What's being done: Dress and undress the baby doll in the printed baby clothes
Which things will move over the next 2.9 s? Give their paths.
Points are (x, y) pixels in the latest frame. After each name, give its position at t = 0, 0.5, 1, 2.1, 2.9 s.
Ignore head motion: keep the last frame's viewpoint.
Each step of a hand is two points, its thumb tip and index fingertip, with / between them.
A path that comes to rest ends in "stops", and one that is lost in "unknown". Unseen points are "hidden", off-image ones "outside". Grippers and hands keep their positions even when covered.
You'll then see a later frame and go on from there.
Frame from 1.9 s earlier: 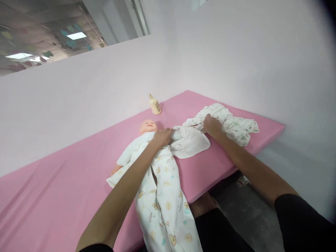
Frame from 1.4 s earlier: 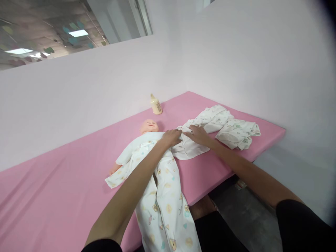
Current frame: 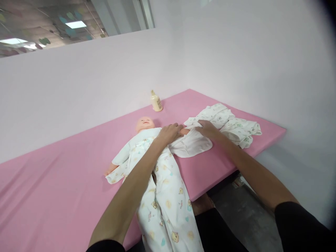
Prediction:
left hand: (182, 135)/(183, 128) (182, 131)/(182, 127) (184, 131)/(180, 127) (181, 133)/(178, 128) (124, 183)/(125, 177)
right hand: (197, 128)/(201, 128) (198, 129)/(200, 130) (189, 129)/(192, 132) (190, 124)/(192, 131) (191, 126)/(195, 132)

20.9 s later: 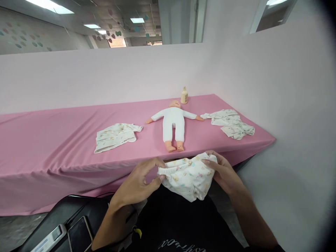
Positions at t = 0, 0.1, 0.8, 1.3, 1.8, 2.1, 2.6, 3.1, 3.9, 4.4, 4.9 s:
baby pants with yellow animal print: (189, 176) (189, 173) (172, 183) (174, 176) (179, 176) (176, 178) (188, 170) (196, 159) (174, 210) (179, 189) (179, 185)
left hand: (161, 177)/(164, 170) (164, 176)/(164, 172) (159, 174)/(152, 171) (172, 164)/(162, 165) (177, 159)/(171, 159) (180, 168)/(179, 164) (184, 183)/(180, 154) (191, 187)/(194, 177) (173, 182)/(173, 186) (173, 185)/(174, 166) (171, 178)/(166, 157)
right hand: (204, 160)/(204, 158) (207, 160)/(211, 158) (197, 175)/(196, 169) (187, 174)/(187, 162) (185, 167)/(187, 153) (179, 180)/(179, 154) (199, 153)/(200, 138) (211, 125)/(213, 117) (188, 187)/(181, 169) (186, 188)/(178, 170) (182, 162)/(178, 161)

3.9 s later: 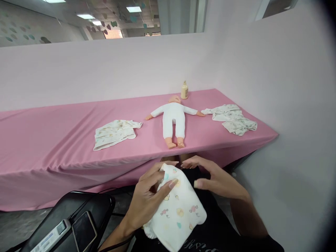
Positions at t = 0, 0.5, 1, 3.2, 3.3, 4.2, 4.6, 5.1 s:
baby pants with yellow animal print: (176, 208) (181, 187) (181, 182) (94, 141) (96, 140) (96, 140) hidden hidden
left hand: (175, 180)/(175, 184) (175, 183)/(176, 164) (173, 176)/(167, 154) (90, 145)/(71, 141) (87, 143)/(72, 140) (161, 113)/(162, 115) (160, 114)/(161, 115) (159, 115)/(160, 116)
right hand: (190, 185)/(183, 166) (188, 187)/(180, 167) (184, 160)/(179, 159) (149, 101)/(151, 98) (160, 100)/(163, 97) (189, 116)/(189, 117) (224, 119)/(229, 112) (245, 126)/(241, 124)

